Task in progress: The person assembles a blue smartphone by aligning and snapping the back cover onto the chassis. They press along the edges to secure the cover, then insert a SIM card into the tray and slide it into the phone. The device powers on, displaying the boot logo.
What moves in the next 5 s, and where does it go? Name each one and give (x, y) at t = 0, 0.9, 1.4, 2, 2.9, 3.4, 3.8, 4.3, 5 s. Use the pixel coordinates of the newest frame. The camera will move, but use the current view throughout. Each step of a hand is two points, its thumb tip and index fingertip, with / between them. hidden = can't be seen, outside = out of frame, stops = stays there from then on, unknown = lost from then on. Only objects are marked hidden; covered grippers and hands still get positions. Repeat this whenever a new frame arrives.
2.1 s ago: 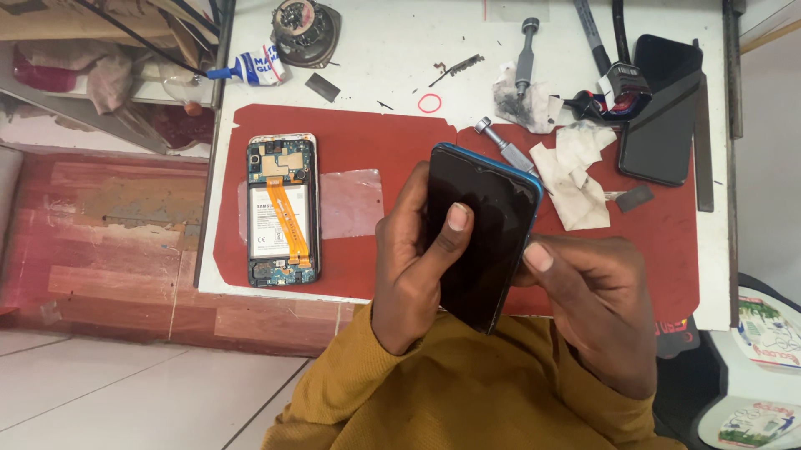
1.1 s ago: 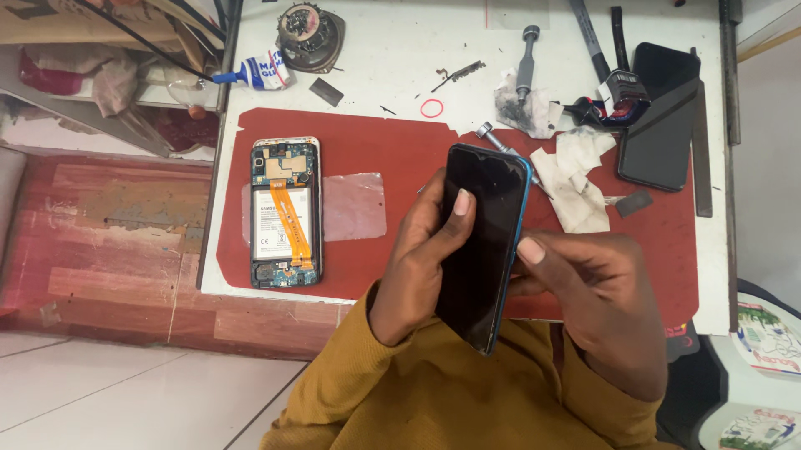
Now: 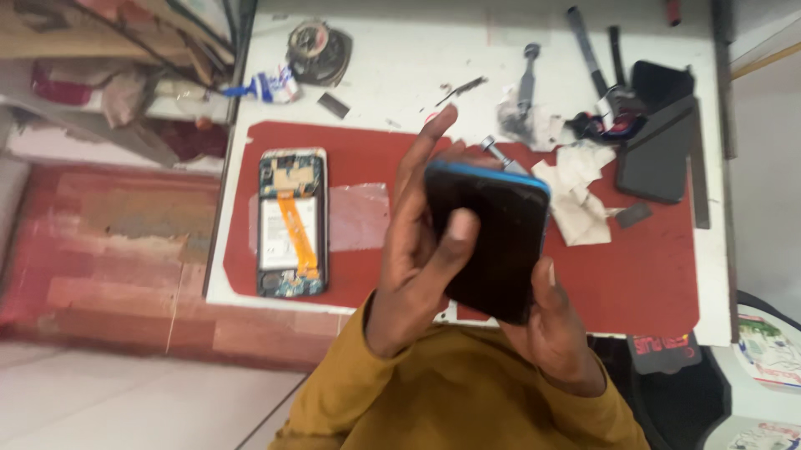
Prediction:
blue smartphone: (491, 240) (577, 220) (566, 223) (566, 227) (566, 227) (556, 227) (546, 225) (527, 232) (542, 228)
black SIM tray: hidden hidden hidden hidden (431, 220) (453, 195) (457, 198) (468, 202) (471, 216)
red and white SIM card: hidden (455, 208) (455, 208) hidden hidden hidden hidden (473, 223) (477, 223)
left hand: (463, 218)/(479, 172) (435, 204)/(427, 184) (450, 212)/(452, 193) (446, 213)/(453, 208) (413, 223)/(420, 204) (447, 214)/(444, 201) (450, 222)/(445, 213) (455, 223)/(459, 221) (469, 233)/(466, 227)
right hand: (549, 263)/(485, 239) (638, 221)/(568, 190) (622, 221)/(559, 182) (616, 226)/(545, 191) (617, 225)/(542, 192) (608, 226)/(541, 192) (597, 219)/(528, 192) (579, 226)/(510, 205) (596, 229)/(528, 203)

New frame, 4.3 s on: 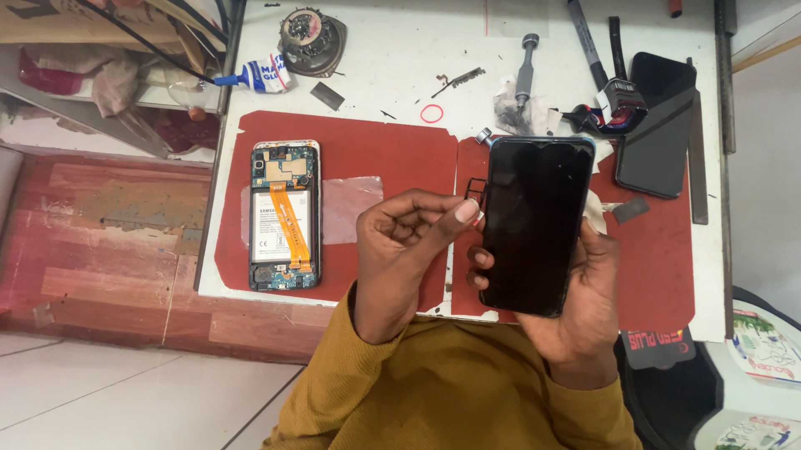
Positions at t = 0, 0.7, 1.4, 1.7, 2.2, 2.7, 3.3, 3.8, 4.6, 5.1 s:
blue smartphone: (534, 225) (551, 221) (538, 218) (537, 217) (528, 223) (552, 209) (552, 212) (556, 208) (547, 210) (544, 213)
black SIM tray: (474, 193) (478, 208) (472, 200) (471, 200) (468, 200) (489, 215) (494, 221) (504, 238) (489, 222) (494, 231)
red and white SIM card: (479, 215) (483, 214) (487, 214) (486, 213) (482, 212) (506, 239) (512, 238) (534, 233) (518, 238) (523, 240)
left hand: (460, 215)/(464, 213) (475, 225)/(471, 219) (473, 221)/(463, 229) (470, 220)/(463, 226) (467, 221)/(460, 220) (490, 236)/(481, 237) (493, 240)/(491, 246) (498, 258)/(498, 253) (488, 245)/(482, 240) (489, 247)/(485, 220)
right hand: (590, 220)/(518, 197) (607, 223)/(537, 195) (590, 210)/(531, 198) (590, 211)/(537, 201) (598, 223)/(536, 184) (501, 258)/(523, 233) (521, 250)/(528, 244) (549, 241)/(542, 242) (533, 247)/(530, 243) (535, 246)/(530, 240)

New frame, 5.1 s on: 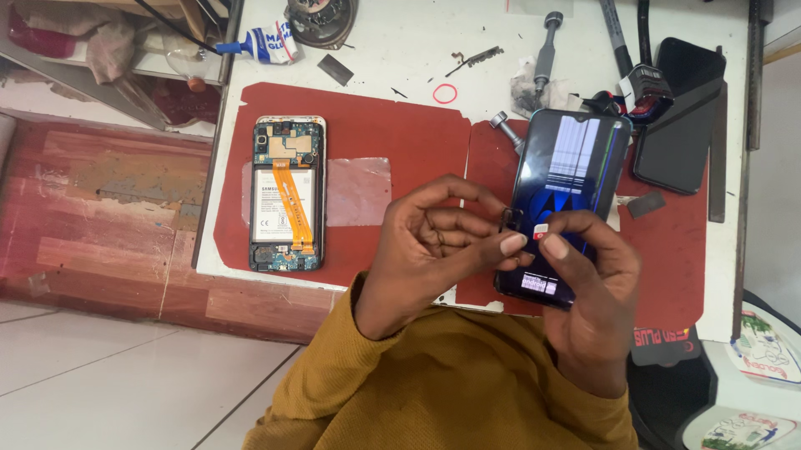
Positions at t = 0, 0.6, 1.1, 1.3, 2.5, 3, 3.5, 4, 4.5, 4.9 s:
blue smartphone: (564, 204) (557, 204) (543, 207) (541, 207) (541, 203) (548, 202) (549, 205) (554, 202) (560, 202) (569, 198)
black SIM tray: (512, 221) (517, 237) (507, 239) (506, 239) (514, 224) (516, 220) (520, 223) (518, 218) (510, 222) (517, 223)
red and white SIM card: (541, 231) (530, 234) (521, 233) (520, 233) (517, 223) (521, 217) (522, 221) (521, 217) (512, 221) (521, 222)
left hand: (506, 238)/(503, 209) (506, 257)/(524, 213) (478, 244)/(520, 215) (482, 245)/(521, 210) (503, 223)/(517, 203) (509, 234)/(517, 199) (505, 233)/(521, 204) (506, 231)/(516, 206) (502, 218)/(509, 202) (505, 227)/(516, 205)
right hand: (553, 239)/(547, 232) (541, 243)/(541, 243) (531, 241)/(529, 232) (529, 238)/(528, 232) (530, 233)/(525, 231) (531, 226)/(528, 222) (530, 228)/(525, 228) (529, 224)/(525, 224) (536, 234)/(524, 225) (534, 233)/(530, 226)

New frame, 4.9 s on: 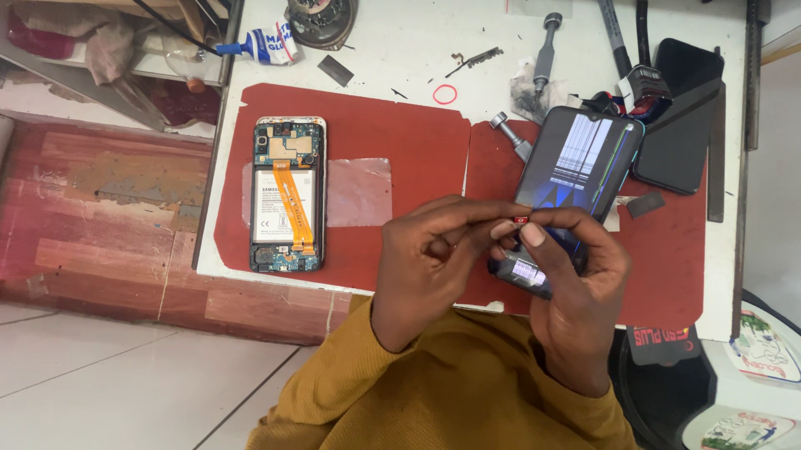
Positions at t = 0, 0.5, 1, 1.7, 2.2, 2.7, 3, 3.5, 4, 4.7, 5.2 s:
blue smartphone: (568, 198) (586, 192) (583, 190) (528, 248) (528, 243) (519, 248) (525, 254) (527, 264) (514, 260) (499, 203) (495, 207)
black SIM tray: (517, 222) (524, 224) (513, 219) (469, 201) (461, 202) hidden hidden hidden hidden hidden hidden
red and white SIM card: (521, 221) (526, 223) (516, 218) (474, 199) (470, 201) hidden hidden hidden hidden hidden hidden
left hand: (504, 227)/(515, 205) (507, 233)/(516, 211) (502, 231)/(509, 211) (448, 204)/(462, 185) (457, 205)/(463, 185) (447, 213)/(450, 164) (453, 220)/(469, 167) (476, 214)/(499, 167) (476, 201)/(506, 162) (443, 165)/(444, 208) (442, 161)/(448, 200)
right hand: (533, 232)/(529, 225) (535, 227)/(533, 226) (527, 222)/(555, 183) (625, 264)/(555, 166) (589, 292)/(577, 161) (574, 289)/(557, 172) (608, 289)/(556, 171) (633, 244)/(527, 179) (620, 259)/(532, 182) (576, 196)/(543, 141) (559, 201)/(539, 143)

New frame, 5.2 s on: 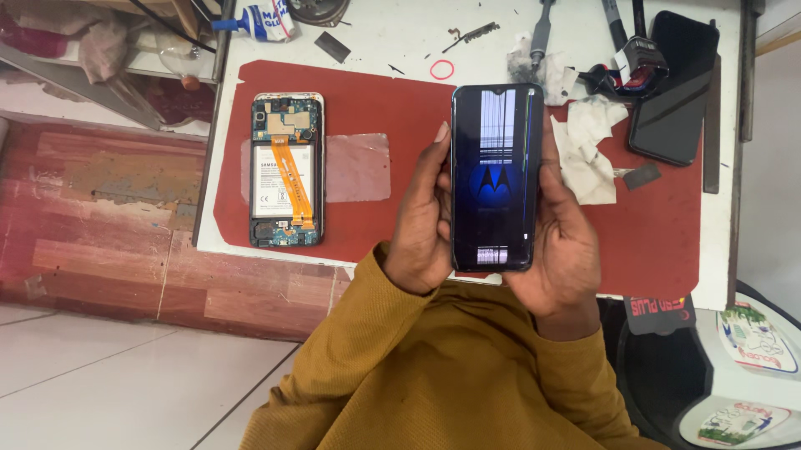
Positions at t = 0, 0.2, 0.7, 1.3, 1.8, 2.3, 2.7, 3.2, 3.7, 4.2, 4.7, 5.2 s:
blue smartphone: (496, 177) (494, 178) (497, 182) (502, 188) (503, 188) (498, 187) (538, 166) (540, 167) (539, 167) (503, 160) (477, 193) (167, 124)
left hand: (442, 132)/(448, 171) (442, 134)/(455, 174) (445, 139)/(443, 184) (446, 137)/(458, 171) (445, 139)/(458, 178) (436, 134)/(466, 162) (515, 188)/(499, 109) (493, 169)/(503, 115) (493, 184)/(497, 130) (459, 163)/(468, 119) (487, 256)/(502, 172) (203, 200)/(260, 68)
right hand: (559, 169)/(537, 114) (558, 170)/(540, 118) (556, 175)/(536, 120) (562, 181)/(532, 125) (562, 182)/(519, 148) (559, 171)/(515, 146) (612, 172)/(562, 129) (573, 188)/(532, 158) (599, 198)/(568, 144) (549, 186)/(541, 145) (633, 295)/(519, 224) (583, 162)/(585, 148)

